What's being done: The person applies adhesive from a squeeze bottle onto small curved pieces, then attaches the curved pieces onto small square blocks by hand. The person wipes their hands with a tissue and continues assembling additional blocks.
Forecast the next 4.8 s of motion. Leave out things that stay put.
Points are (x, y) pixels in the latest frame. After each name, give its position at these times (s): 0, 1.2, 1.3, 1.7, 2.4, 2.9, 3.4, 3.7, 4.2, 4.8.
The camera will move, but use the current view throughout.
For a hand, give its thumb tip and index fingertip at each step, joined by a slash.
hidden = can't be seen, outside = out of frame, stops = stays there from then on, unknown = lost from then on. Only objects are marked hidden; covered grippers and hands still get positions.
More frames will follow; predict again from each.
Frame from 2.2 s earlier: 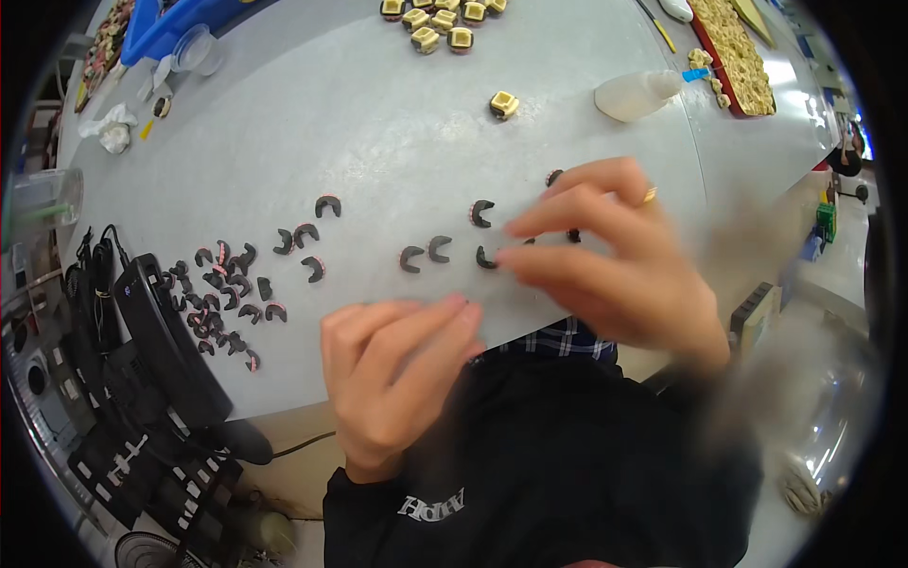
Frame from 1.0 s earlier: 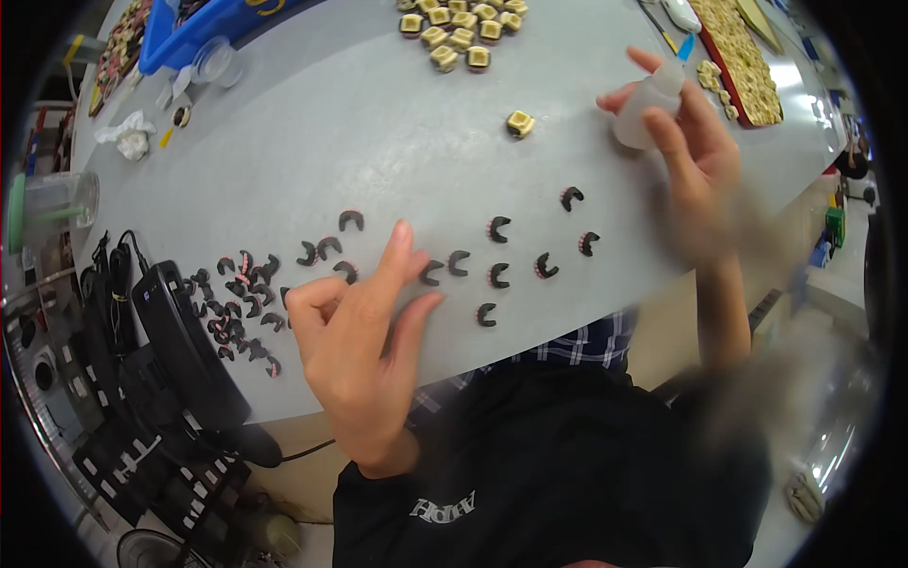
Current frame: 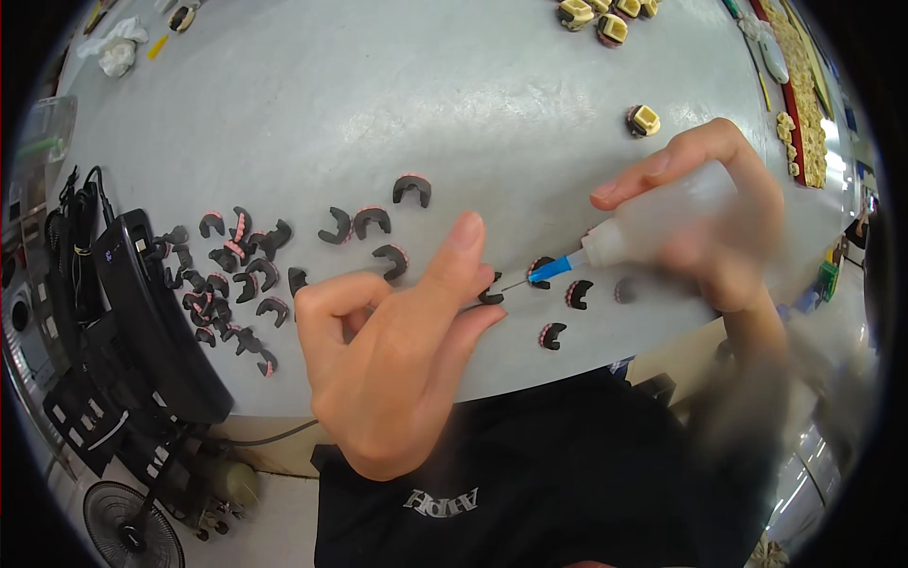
squeeze glue bottle with blue nozzle: (661, 220) (641, 239) (643, 234) (641, 226) (691, 192) (683, 200) (692, 191) (694, 191) (676, 262) (671, 256)
left hand: (483, 306)/(450, 225) (481, 306)/(434, 214) (482, 304)/(430, 212) (480, 303)/(426, 210) (483, 301)/(425, 211) (486, 302)/(426, 208) (485, 303)/(429, 208) (488, 302)/(429, 207) (483, 304)/(427, 209) (477, 302)/(420, 207)
right hand: (668, 257)/(659, 157) (633, 297)/(648, 189) (644, 288)/(653, 182) (647, 284)/(651, 173) (710, 195)/(681, 139) (689, 213)/(666, 147) (696, 196)/(672, 136) (697, 191)/(678, 141) (668, 312)/(671, 222) (660, 300)/(670, 215)

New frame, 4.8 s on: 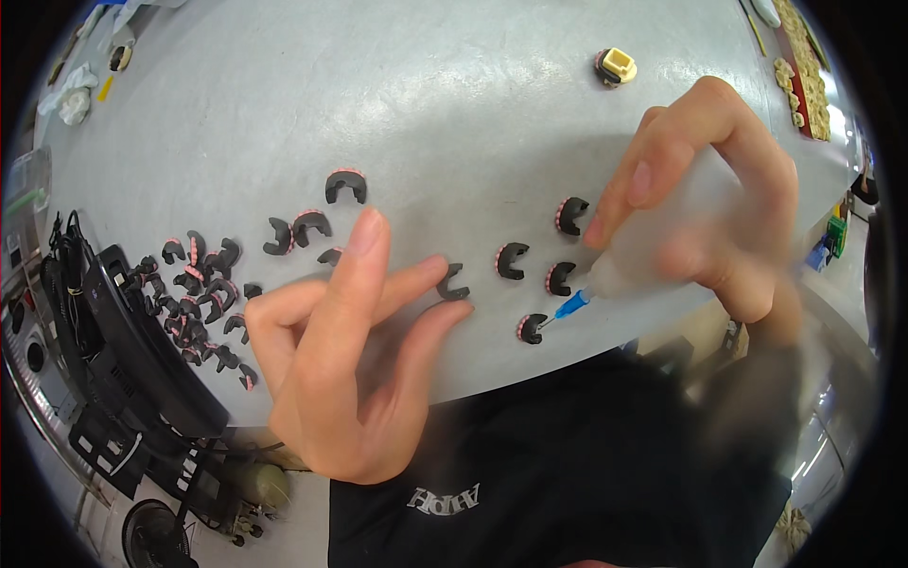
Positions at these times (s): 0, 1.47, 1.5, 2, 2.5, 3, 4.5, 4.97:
squeeze glue bottle with blue nozzle: (661, 231) (697, 175) (697, 175) (717, 131) (713, 128) (711, 123) (698, 158) (730, 146)
black and pink curved piece: (450, 283) (448, 284) (449, 284) (449, 284) (447, 283) (446, 284) (431, 282) (430, 281)
left hand: (449, 296)/(349, 207) (434, 297)/(338, 213) (434, 297)/(339, 212) (435, 299)/(338, 211) (435, 301)/(343, 208) (437, 297)/(355, 219) (425, 293)/(321, 220) (422, 294)/(323, 217)
right hand: (651, 286)/(660, 177) (712, 174)/(683, 114) (718, 175)/(681, 111) (715, 61)/(707, 71) (681, 65)/(686, 75) (715, 84)/(709, 78) (760, 154)/(721, 123) (767, 131)/(739, 116)

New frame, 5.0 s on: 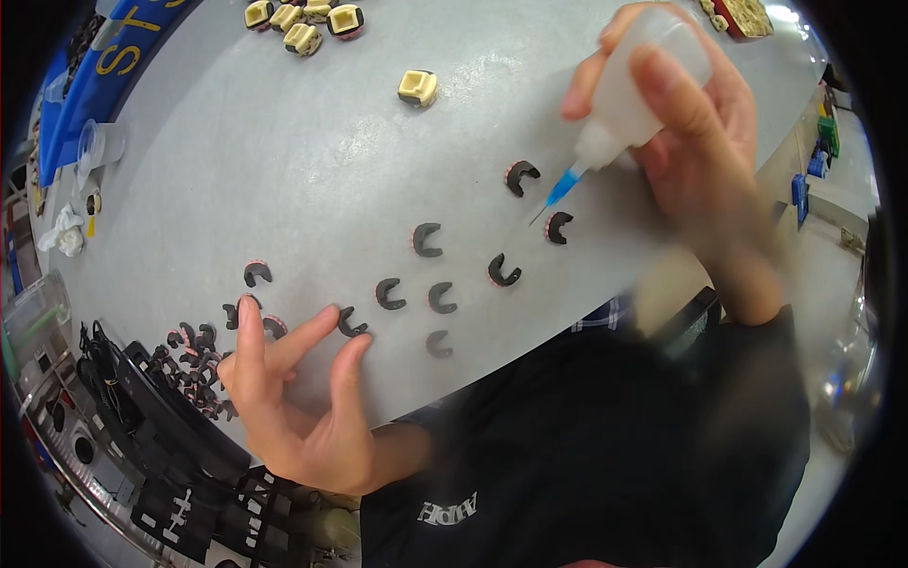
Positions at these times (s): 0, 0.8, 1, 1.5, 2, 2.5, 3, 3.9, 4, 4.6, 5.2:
squeeze glue bottle with blue nozzle: (638, 85) (645, 72) (647, 70) (660, 94) (654, 101) (657, 93) (631, 13) (567, 23) stops
black and pink curved piece: (349, 322) (350, 322) (351, 322) (351, 321) (350, 322) (352, 322) (349, 348) (358, 385) (355, 415) (593, 550) (627, 485)
small cream square block: hidden hidden hidden hidden hidden hidden hidden outside (715, 4) (599, 464) (627, 459)
right hand: (619, 53)/(601, 53) (652, 15)/(630, 37) (648, 14)/(631, 33) (671, 20)/(641, 33) (656, 21)/(630, 28) (661, 15)/(634, 13) (591, 26)/outside outside (688, 10)/(683, 1) (579, 400)/(571, 368) (603, 424)/(593, 398)

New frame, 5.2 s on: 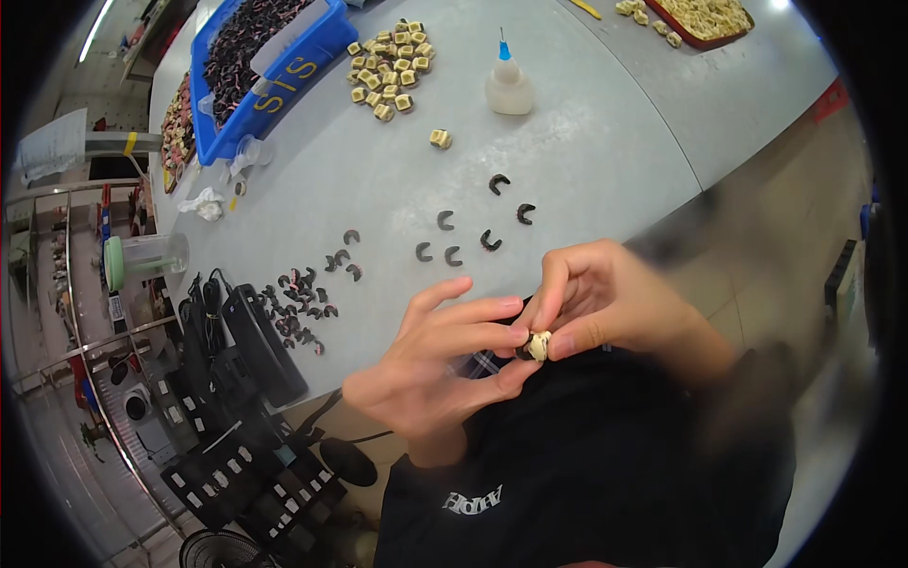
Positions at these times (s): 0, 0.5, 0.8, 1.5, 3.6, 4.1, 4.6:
black and pink curved piece: (524, 348) (546, 365) (552, 365) (549, 353) (587, 154) stops
black and pink curved piece: (450, 289) (450, 289) (450, 289) (450, 289) (452, 300) (478, 342) (507, 360)
small cream square block: (539, 345) (555, 364) (560, 364) (561, 352) (590, 150) stops
small cream square block: hidden hidden hidden hidden (555, 256) (500, 336) (519, 360)
left hand: (544, 360)/(447, 342) (549, 383)/(451, 373) (546, 388)/(490, 359) (567, 372)/(455, 329) (469, 307)/(407, 313) (507, 356)/(414, 355) (526, 370)/(454, 361)
right hand: (548, 347)/(541, 324) (560, 371)/(562, 303) (568, 379)/(563, 299) (570, 357)/(572, 325) (557, 274)/(538, 237) (514, 341)/(515, 296) (534, 365)/(516, 307)

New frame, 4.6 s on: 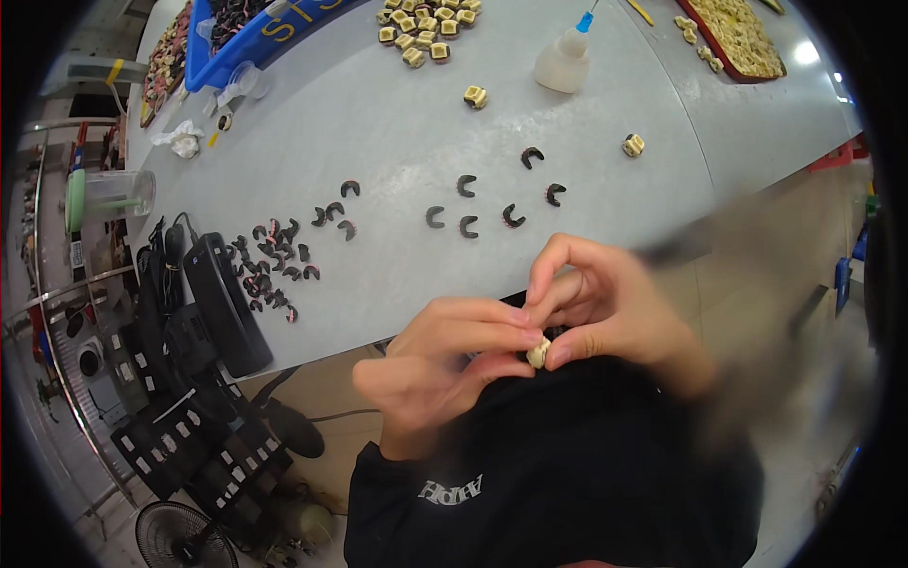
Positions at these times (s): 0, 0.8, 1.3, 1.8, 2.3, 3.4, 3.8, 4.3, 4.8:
black and pink curved piece: (531, 351) (552, 330) (551, 304) (553, 310) (573, 302) (570, 308) (552, 303) (535, 302) (526, 306)
small cream square block: (539, 351) (560, 329) (562, 308) (566, 314) (586, 302) (577, 304) (559, 298) (545, 300) (537, 303)
left hand: (542, 362)/(475, 347) (564, 350)/(463, 342) (566, 327)/(500, 372) (565, 345)/(531, 400) (558, 322)/(513, 300) (574, 329)/(508, 292) (564, 321)/(468, 286) (548, 324)/(453, 283) (541, 325)/(445, 287)
right hand: (552, 358)/(538, 292) (562, 339)/(570, 278) (571, 308)/(586, 285) (574, 309)/(586, 286) (601, 296)/(588, 279) (608, 291)/(541, 287) (595, 278)/(531, 297) (581, 285)/(511, 312) (566, 280)/(499, 310)

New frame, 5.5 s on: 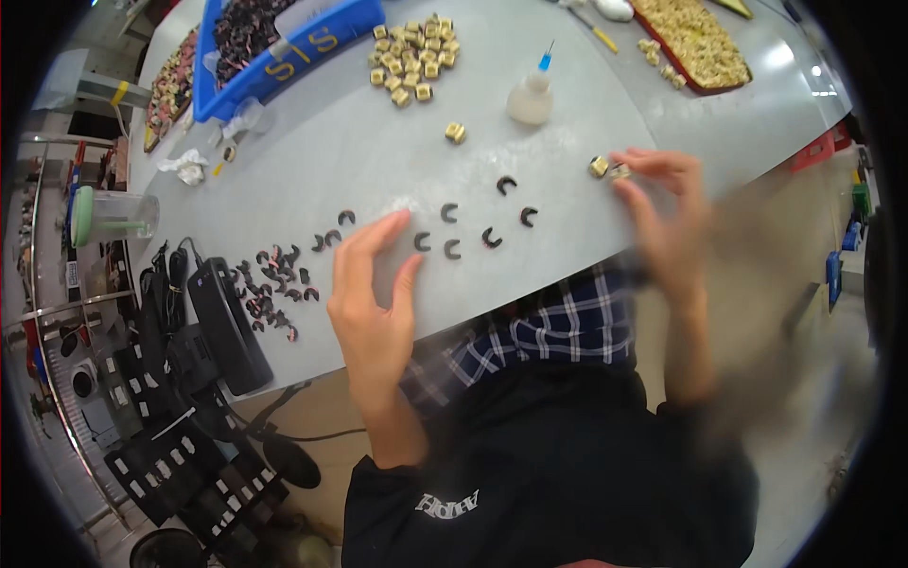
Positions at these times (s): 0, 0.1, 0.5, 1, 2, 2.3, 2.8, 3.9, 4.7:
black and pink curved piece: (421, 241) (421, 241) hidden hidden (497, 313) (508, 308) (512, 308) (534, 324) (523, 325)
small cream square block: hidden hidden hidden hidden (527, 312) (528, 307) (523, 304) (545, 321) (533, 321)
left hand: (406, 259)/(383, 225) (408, 258)/(390, 221) (414, 257)/(390, 226) (405, 255)/(372, 228) (498, 321)/(453, 307) (512, 318)/(470, 305) (514, 312)/(478, 301) (549, 342)/(489, 300) (537, 339)/(479, 274)
right hand: (627, 182)/(643, 164) (620, 179)/(632, 163) (648, 75)/(665, 73) (646, 63)/(655, 46) (540, 313)/(536, 299) (539, 307)/(537, 291) (535, 305)/(536, 287) (553, 322)/(539, 284) (555, 300)/(504, 301)

